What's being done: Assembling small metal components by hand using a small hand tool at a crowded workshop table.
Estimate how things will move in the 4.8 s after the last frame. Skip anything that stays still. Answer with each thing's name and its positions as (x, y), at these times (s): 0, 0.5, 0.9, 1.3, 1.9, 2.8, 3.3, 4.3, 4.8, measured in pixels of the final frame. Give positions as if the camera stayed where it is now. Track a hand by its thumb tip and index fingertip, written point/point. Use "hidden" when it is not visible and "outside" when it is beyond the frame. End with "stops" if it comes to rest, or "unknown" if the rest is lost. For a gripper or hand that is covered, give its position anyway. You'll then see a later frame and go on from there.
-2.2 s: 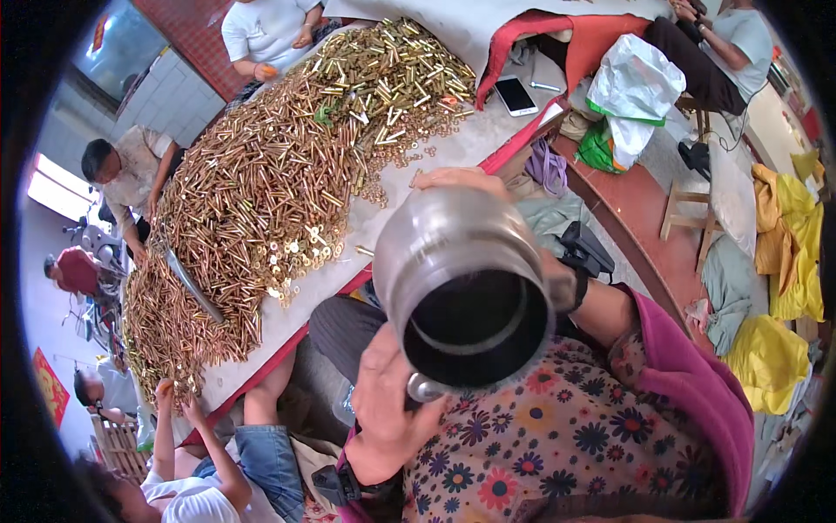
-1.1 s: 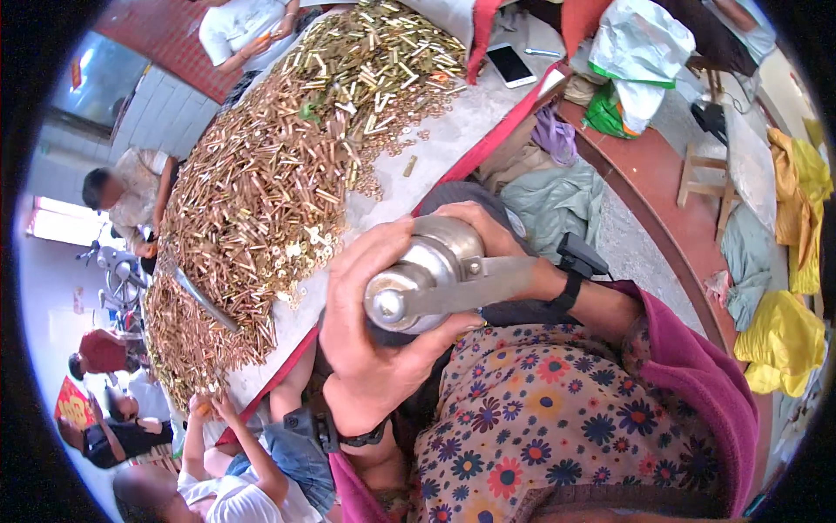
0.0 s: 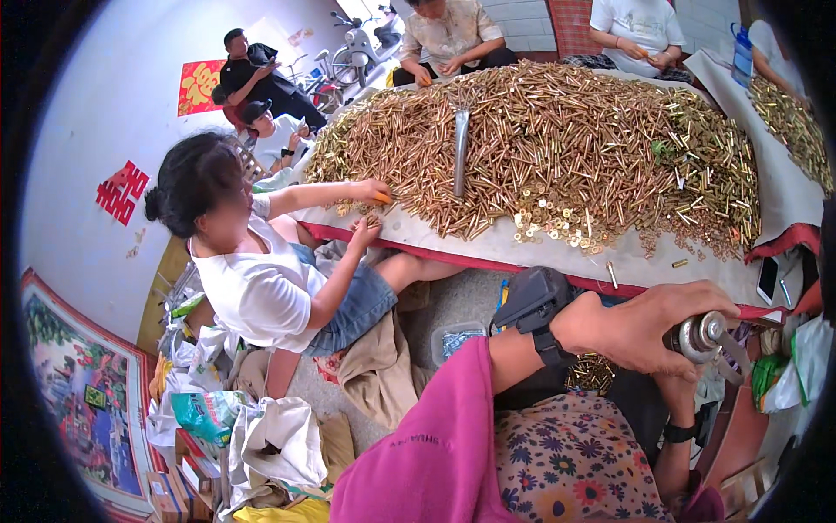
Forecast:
stainless steel thermos bottle: (679, 340) (696, 330) (700, 355) (694, 343) (700, 329) (732, 339) (707, 370) (665, 331) (659, 325)
steel thermos lid: (704, 333) (719, 315) (725, 346) (714, 327) (721, 321) (742, 327) (708, 350) (640, 308) (641, 307)
left hand: (685, 371)/(730, 317) (709, 359)/(734, 289) (708, 391)/(742, 334) (708, 377)/(735, 292) (707, 363)/(738, 291) (731, 358)/(750, 280) (697, 380)/(747, 323) (652, 366)/(663, 326) (641, 371)/(652, 308)
right hand: (652, 361)/(676, 332) (661, 360)/(684, 333) (662, 357)/(685, 333) (664, 358)/(685, 337) (659, 353)/(677, 333) (667, 358)/(690, 333) (655, 366)/(684, 331) (644, 354)/(688, 319) (646, 357)/(706, 316)

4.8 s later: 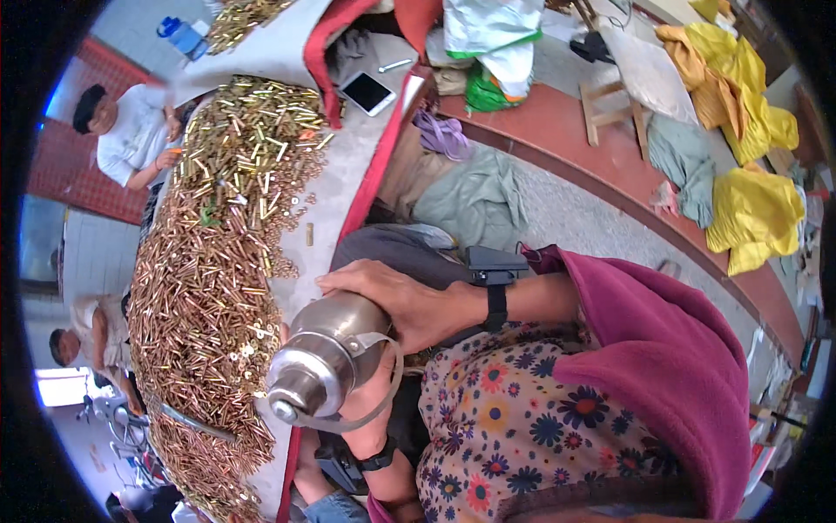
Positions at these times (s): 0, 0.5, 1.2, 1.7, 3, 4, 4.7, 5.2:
stainless steel thermos bottle: (337, 335) (338, 334) (321, 211) (200, 9) (418, 168) (422, 183) (423, 180) (417, 172)
steel thermos lid: (299, 390) (299, 384) (274, 189) hidden (405, 145) hidden hidden hidden
left hand: (394, 349)/(325, 325) (389, 347)/(325, 325) (331, 368)/(299, 355) (359, 375)/(356, 367) stops
right hand: (372, 354)/(328, 283) (367, 358)/(326, 276) (324, 259)/(305, 156) (191, 37)/outside (410, 195)/(427, 154) (414, 204)/(411, 175) (416, 197)/(424, 168) (407, 194)/(408, 166)

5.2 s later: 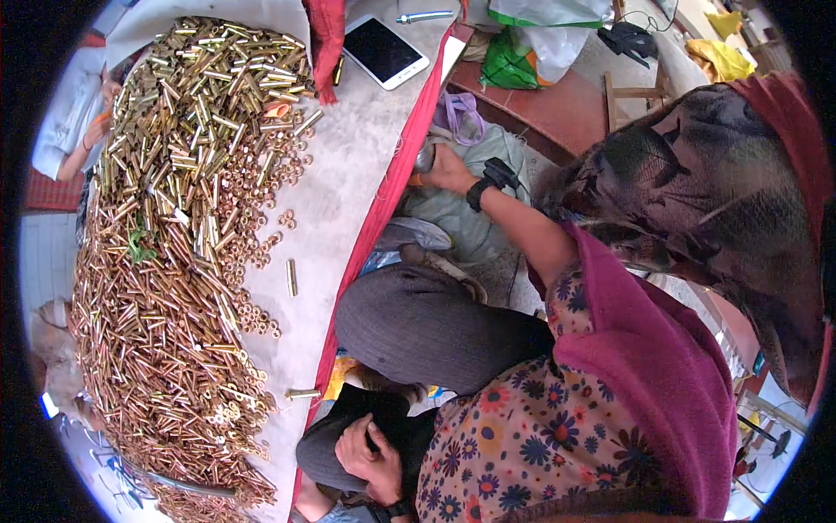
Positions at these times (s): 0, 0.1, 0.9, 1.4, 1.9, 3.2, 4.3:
stainless steel thermos bottle: (425, 156) (428, 153) (423, 151) (424, 147) (415, 140) (363, 238) hidden
right hand: (410, 185)/(412, 145) (421, 170)/(423, 146) (410, 176)/(412, 140) (407, 169)/(413, 131) (411, 167)/(418, 130) (372, 250)/(363, 225) (317, 217)/(315, 206)

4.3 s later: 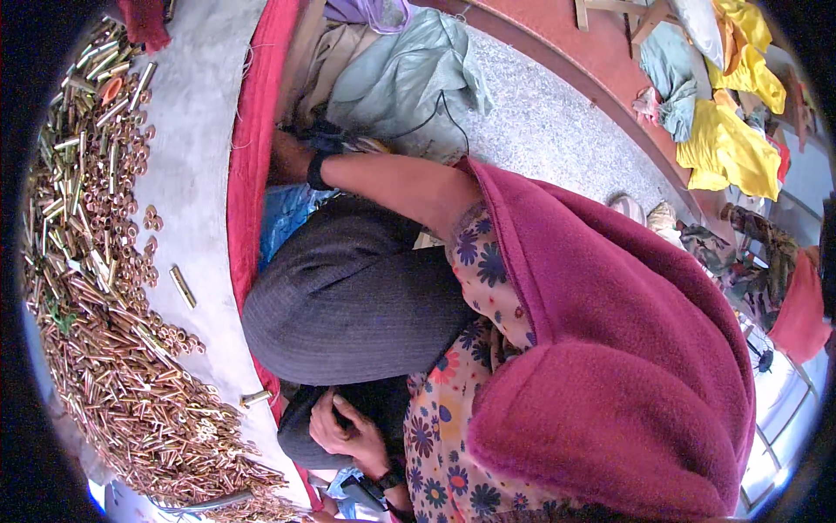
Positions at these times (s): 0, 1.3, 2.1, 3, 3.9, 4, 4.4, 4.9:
stainless steel thermos bottle: hidden hidden (354, 127) (391, 24) (406, 33) (406, 33) (392, 22) (390, 23)
steel thermos lid: hidden hidden (341, 150) (370, 15) hidden hidden hidden hidden
right hand: (265, 113)/(262, 101) (514, 166)/(514, 167) (356, 161)/(341, 101) (398, 58)/(397, 19) (420, 73)/(441, 19) (419, 75)/(436, 19) (377, 48)/outside (376, 50)/outside

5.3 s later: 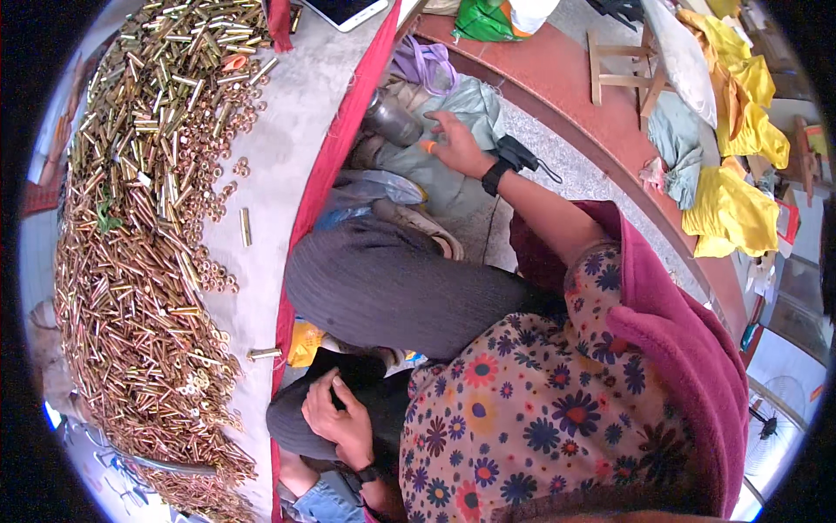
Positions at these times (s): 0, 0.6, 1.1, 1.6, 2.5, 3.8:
brass-colored bolt: (264, 353) (264, 353) (264, 353) (280, 355) hidden (199, 332)
brass-colored sleeve tube: (246, 226) (246, 226) (246, 226) (253, 230) (208, 284) (209, 320)
left hand: (335, 379)/(333, 374) (332, 375)/(328, 369) (267, 386)/(247, 376) (281, 360)/(267, 348) (207, 297)/(197, 298) (210, 328)/(204, 326)
right hand: (424, 146)/(429, 114) (346, 127)/(325, 99) (254, 231)/(229, 226) (264, 227)/(250, 220) (222, 281)/(213, 276) (222, 305)/(210, 309)

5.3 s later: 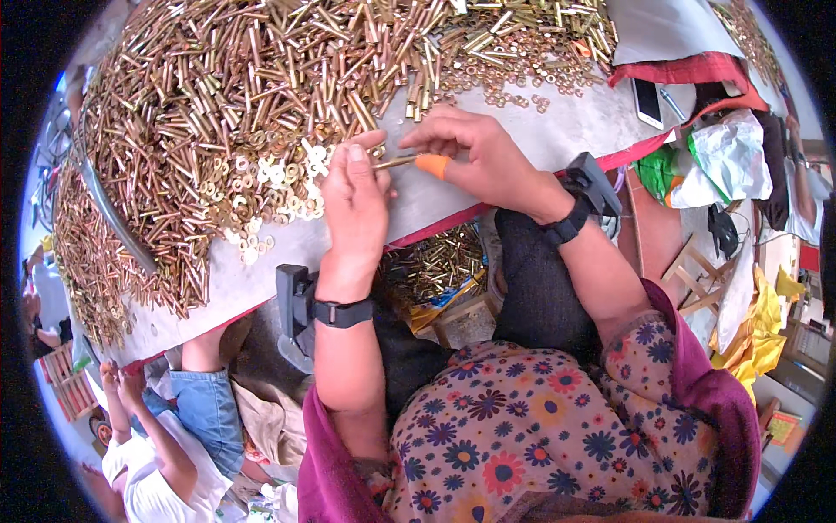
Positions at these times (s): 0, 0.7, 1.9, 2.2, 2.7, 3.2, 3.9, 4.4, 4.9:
brass-colored bolt: (384, 165) (405, 143) (409, 133) (379, 132) (355, 133) (332, 132) (362, 147) (388, 150) (390, 150)
brass-colored sleeve tube: (402, 160) (446, 97) (419, 125) (379, 128) (355, 130) (332, 129) (362, 147) (388, 151) (390, 151)
left hand: (360, 144)/(384, 139) (394, 143)/(397, 122) (402, 148)/(406, 129) (379, 148)/(389, 138) (363, 145)/(376, 138) (337, 144)/(351, 137) (367, 161)/(385, 159) (390, 162)/(412, 167) (390, 166)/(418, 173)
right hand: (425, 161)/(409, 144) (455, 104)/(452, 67) (429, 130)/(426, 115) (434, 122)/(432, 110) (445, 140)/(442, 127) (407, 149)/(399, 143) (400, 133)/(402, 124) stops

